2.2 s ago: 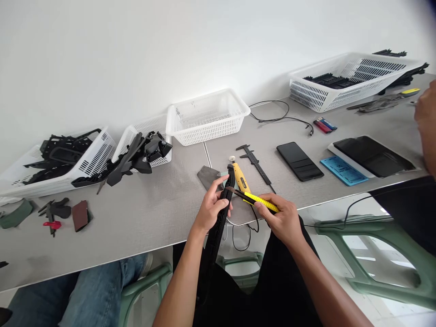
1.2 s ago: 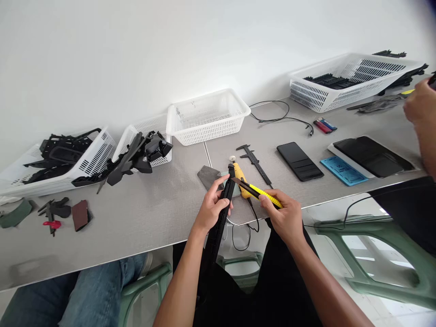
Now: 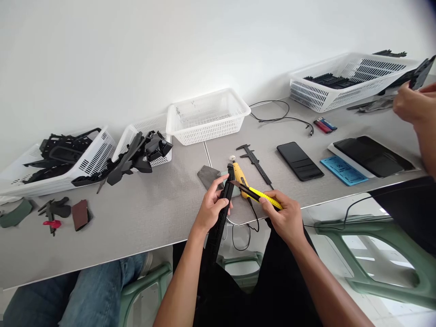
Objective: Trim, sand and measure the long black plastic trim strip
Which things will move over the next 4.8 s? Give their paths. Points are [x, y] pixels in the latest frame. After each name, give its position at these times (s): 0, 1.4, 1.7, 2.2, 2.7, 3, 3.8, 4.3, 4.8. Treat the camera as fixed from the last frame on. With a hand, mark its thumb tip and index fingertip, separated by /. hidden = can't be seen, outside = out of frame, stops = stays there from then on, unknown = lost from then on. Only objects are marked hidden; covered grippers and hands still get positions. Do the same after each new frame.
long black plastic trim strip: [216, 232] [223, 227] [224, 225] [224, 224] [224, 223] [225, 218] stops
yellow and black utility knife: [260, 195] [261, 189] [256, 200] [256, 200] [256, 197] [254, 203] [251, 205] [251, 209] [252, 209]
left hand: [229, 200]/[228, 175] [232, 200]/[232, 179] [231, 198]/[230, 180] [231, 197]/[230, 180] [231, 192]/[228, 179] [225, 184]/[223, 187] [223, 182]/[226, 184] [219, 181]/[222, 185] [218, 181]/[220, 188]
right hand: [261, 198]/[260, 202] [259, 192]/[258, 193] [256, 200]/[255, 201] [257, 200]/[255, 201] [257, 198]/[256, 200] [254, 204]/[254, 206] [253, 206]/[255, 211] [253, 208]/[256, 215] [254, 207]/[259, 215]

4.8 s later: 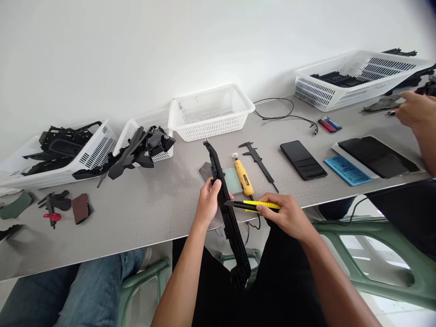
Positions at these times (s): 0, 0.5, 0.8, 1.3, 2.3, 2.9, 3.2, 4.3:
long black plastic trim strip: [229, 216] [226, 218] [226, 218] [224, 219] [224, 218] [223, 218] [223, 218] [219, 217]
right hand: [255, 204]/[260, 213] [257, 206]/[262, 215] [256, 210]/[260, 217] [255, 212]/[260, 220] [253, 213]/[254, 215] [253, 217]/[253, 215] [254, 216]/[254, 214] [252, 210]/[251, 205]

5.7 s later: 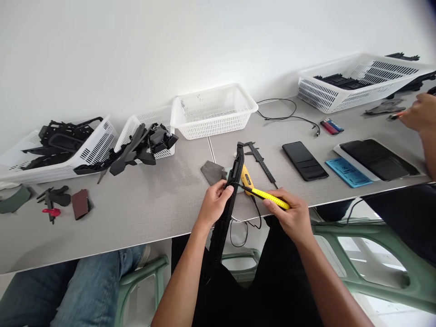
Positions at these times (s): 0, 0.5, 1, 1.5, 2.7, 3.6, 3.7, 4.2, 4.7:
long black plastic trim strip: [223, 218] [223, 220] [220, 224] [219, 224] [218, 203] [216, 202] stops
yellow and black utility knife: [264, 195] [263, 195] [269, 191] [275, 180] [254, 220] [254, 223] [256, 224] [257, 225] [253, 218]
left hand: [233, 185]/[233, 193] [232, 193]/[240, 184] [232, 200]/[236, 174] [231, 198]/[236, 175] [201, 159]/[204, 167] [205, 161]/[207, 172] stops
right hand: [263, 199]/[262, 197] [262, 197]/[261, 194] [267, 193]/[266, 193] [274, 188]/[273, 188] [252, 222]/[253, 223] [255, 226]/[257, 226] [255, 227]/[258, 227] [256, 226]/[259, 226] [252, 220]/[252, 218]

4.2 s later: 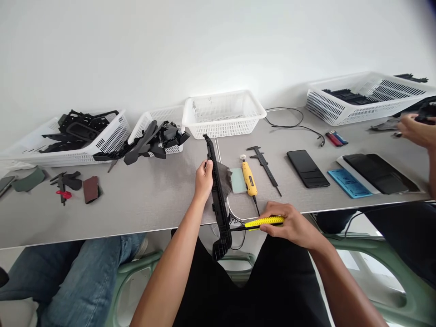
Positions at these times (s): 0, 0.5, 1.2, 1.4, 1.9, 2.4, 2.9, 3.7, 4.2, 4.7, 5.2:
yellow and black utility knife: [257, 223] [253, 216] [255, 205] [253, 213] [253, 209] [257, 200] [257, 196] [260, 195] [271, 189] [278, 184] [277, 185]
left hand: [212, 159]/[213, 169] [213, 159]/[214, 169] [214, 160]/[215, 169] [214, 160]/[215, 169] [223, 165]/[222, 172] [226, 174]/[220, 180] [226, 172]/[221, 180] [217, 162]/[215, 175] [216, 161]/[215, 174] stops
right hand: [256, 223]/[258, 225] [252, 218]/[252, 217] [253, 209]/[252, 208] [252, 214]/[252, 214] [252, 210]/[253, 212] [256, 204]/[256, 205] [256, 198]/[256, 197] [260, 196]/[259, 198] [270, 192]/[269, 192] [278, 188]/[282, 176] [277, 188]/[273, 178]

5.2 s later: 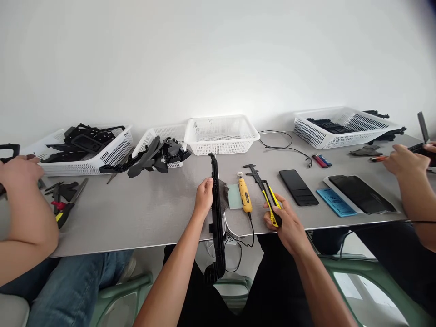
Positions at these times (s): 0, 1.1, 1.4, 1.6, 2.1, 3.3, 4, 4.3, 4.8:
yellow and black utility knife: [272, 202] [261, 205] [263, 197] [261, 197] [262, 196] [268, 198] stops
right hand: [272, 205]/[268, 195] [262, 204]/[257, 207] [261, 198]/[260, 204] [260, 196]/[260, 204] [261, 195]/[263, 203] [267, 199]/[269, 204] [268, 199]/[267, 203] stops

